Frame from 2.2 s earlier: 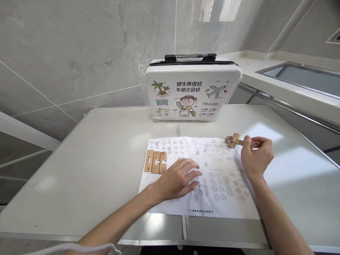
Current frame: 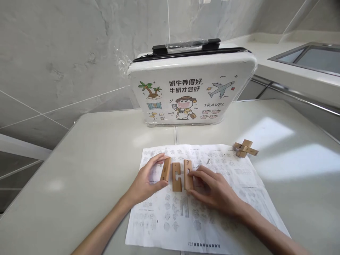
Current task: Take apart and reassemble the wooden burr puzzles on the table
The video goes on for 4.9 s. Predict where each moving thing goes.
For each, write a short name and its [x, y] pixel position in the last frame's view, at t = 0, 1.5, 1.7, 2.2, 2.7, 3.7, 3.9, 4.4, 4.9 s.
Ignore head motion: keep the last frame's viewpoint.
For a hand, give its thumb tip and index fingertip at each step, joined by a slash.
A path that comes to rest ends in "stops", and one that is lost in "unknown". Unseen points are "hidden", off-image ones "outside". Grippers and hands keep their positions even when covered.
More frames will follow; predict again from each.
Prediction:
brown wooden puzzle piece with closed slot: [166, 171] [175, 184] [175, 183] [180, 189] [182, 193] [193, 169] [192, 169] [184, 182] [181, 191]
brown C-notched wooden puzzle piece: [177, 177] [177, 177] [177, 177] [177, 177] [177, 177] [179, 181] [171, 173] [169, 179] [181, 198]
brown C-notched wooden puzzle piece: [188, 175] [181, 197] [181, 196] [177, 185] [177, 188] [189, 164] [188, 166] [181, 183] [177, 190]
left hand: [169, 183]/[166, 154] [164, 190]/[183, 176] [164, 192]/[183, 174] [174, 217]/[185, 176] [179, 230]/[184, 174] [187, 204]/[180, 163] [178, 184]/[170, 156] [176, 197]/[165, 156] [189, 225]/[181, 172]
right hand: [190, 188]/[188, 176] [190, 222]/[181, 200] [189, 217]/[182, 197] [188, 202]/[186, 188] [189, 195]/[186, 191] [199, 174]/[210, 175] [198, 174]/[208, 176] [194, 187]/[199, 190] [192, 194]/[196, 202]

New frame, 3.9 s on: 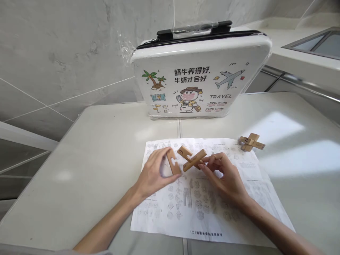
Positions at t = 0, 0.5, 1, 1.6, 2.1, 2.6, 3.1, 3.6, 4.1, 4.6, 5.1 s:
brown wooden puzzle piece with closed slot: [194, 160] [187, 173] [183, 181] [181, 180] [183, 182] [181, 181] [181, 182] [193, 169] [192, 174] stops
brown C-notched wooden puzzle piece: [174, 163] [173, 167] [184, 185] [181, 183] [183, 185] [182, 185] [181, 186] [196, 169] [196, 171] stops
brown C-notched wooden puzzle piece: [190, 157] [183, 173] [180, 180] [179, 180] [180, 181] [179, 182] [179, 182] [187, 169] [186, 173] stops
left hand: [181, 175]/[172, 148] [179, 187]/[168, 147] [191, 213]/[184, 162] [184, 206]/[185, 161] [184, 206]/[189, 165] [184, 208]/[187, 165] [184, 211]/[187, 166] [186, 186]/[190, 168] [187, 183]/[194, 190] [187, 183]/[192, 192] [185, 183]/[192, 170]
right hand: [201, 165]/[210, 167] [196, 177]/[201, 181] [194, 185]/[198, 192] [194, 185]/[198, 191] [195, 186]/[199, 193] [196, 186]/[197, 193] [195, 187]/[199, 194] [202, 173]/[211, 177] stops

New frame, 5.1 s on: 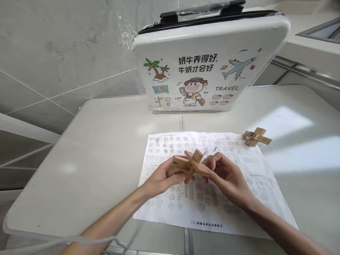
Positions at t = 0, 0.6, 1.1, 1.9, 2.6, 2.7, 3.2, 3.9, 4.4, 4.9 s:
brown wooden puzzle piece with closed slot: [193, 166] [190, 165] [188, 162] [230, 130] [232, 132] [231, 133] [228, 132] stops
brown C-notched wooden puzzle piece: [197, 164] [187, 174] [186, 170] [230, 128] [232, 132] [231, 132] [228, 131] stops
brown C-notched wooden puzzle piece: [189, 166] [185, 167] [186, 165] [231, 130] [232, 133] stops
left hand: [188, 176]/[194, 163] [192, 193]/[183, 148] [188, 185]/[181, 146] [182, 163]/[181, 151] [183, 165]/[182, 156] [183, 165]/[183, 157] [173, 159]/[168, 162] [152, 145]/[139, 150] [150, 144]/[137, 149] [148, 146]/[137, 149]
right hand: [204, 169]/[213, 173] [199, 174]/[210, 178] [201, 170]/[211, 174] [240, 136]/[248, 140] [245, 134]/[250, 140] [249, 133]/[253, 144] [213, 157]/[223, 166] [211, 156]/[221, 164] [208, 154]/[216, 163] [206, 154]/[211, 162]

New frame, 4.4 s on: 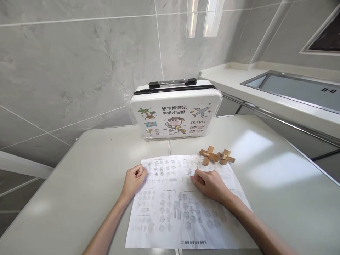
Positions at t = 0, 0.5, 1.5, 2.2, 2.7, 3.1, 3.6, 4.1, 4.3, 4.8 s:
left hand: [146, 171]/[136, 176] [145, 172]/[135, 176] [144, 169]/[133, 176] [145, 155]/[136, 161] [145, 156]/[137, 161] [145, 157]/[137, 162] [145, 157]/[138, 162] stops
right hand: [195, 176]/[202, 183] [193, 176]/[199, 183] [191, 175]/[197, 182] [193, 175]/[198, 182] [193, 174]/[198, 182] [193, 173]/[199, 182] [193, 174]/[200, 182] [194, 172]/[203, 180] [201, 165]/[211, 177] [233, 158]/[239, 163]

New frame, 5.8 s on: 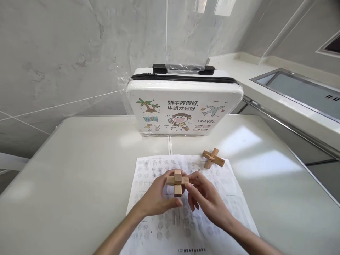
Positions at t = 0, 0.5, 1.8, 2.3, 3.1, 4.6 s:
small pale wooden burr puzzle: [178, 182] [176, 192] [175, 186] [174, 187] [177, 179] [176, 182]
left hand: [188, 205]/[185, 173] [184, 216]/[186, 183] [185, 202]/[177, 176] [186, 201]/[179, 178] [176, 183]/[175, 181] [179, 194]/[177, 171]
right hand: [187, 182]/[185, 186] [179, 202]/[182, 208] [182, 187]/[178, 184] [181, 188]/[178, 183] [184, 182]/[181, 178] [186, 184]/[189, 183]

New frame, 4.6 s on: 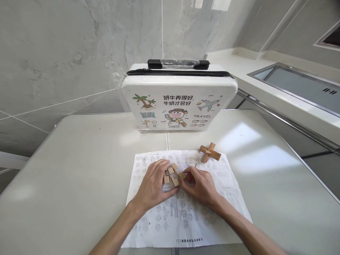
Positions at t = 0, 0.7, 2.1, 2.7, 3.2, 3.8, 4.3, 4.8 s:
small pale wooden burr puzzle: [173, 176] [171, 180] [144, 160] stops
brown wooden puzzle piece with closed slot: [209, 152] [209, 152] [209, 152] [209, 152] [208, 152] [196, 158] [176, 179] [175, 179]
brown C-notched wooden puzzle piece: [209, 152] [209, 152] [209, 152] [209, 152] [208, 152] [196, 159] [175, 183] [174, 182]
brown C-notched wooden puzzle piece: [210, 152] [210, 152] [210, 152] [210, 152] [209, 152] [195, 156] [174, 181] [173, 181]
left hand: [176, 187]/[174, 165] [177, 188]/[178, 166] [152, 163]/[146, 149] [170, 182]/[165, 187] [171, 184]/[165, 191] [172, 182]/[167, 187] [181, 205]/[174, 162] [177, 197]/[175, 166]
right hand: [183, 178]/[185, 177] [179, 181]/[175, 180] [183, 178]/[178, 177] [183, 175]/[180, 176] [219, 149]/[224, 155] [202, 159]/[201, 156] [184, 181]/[177, 179] [183, 181]/[178, 177]

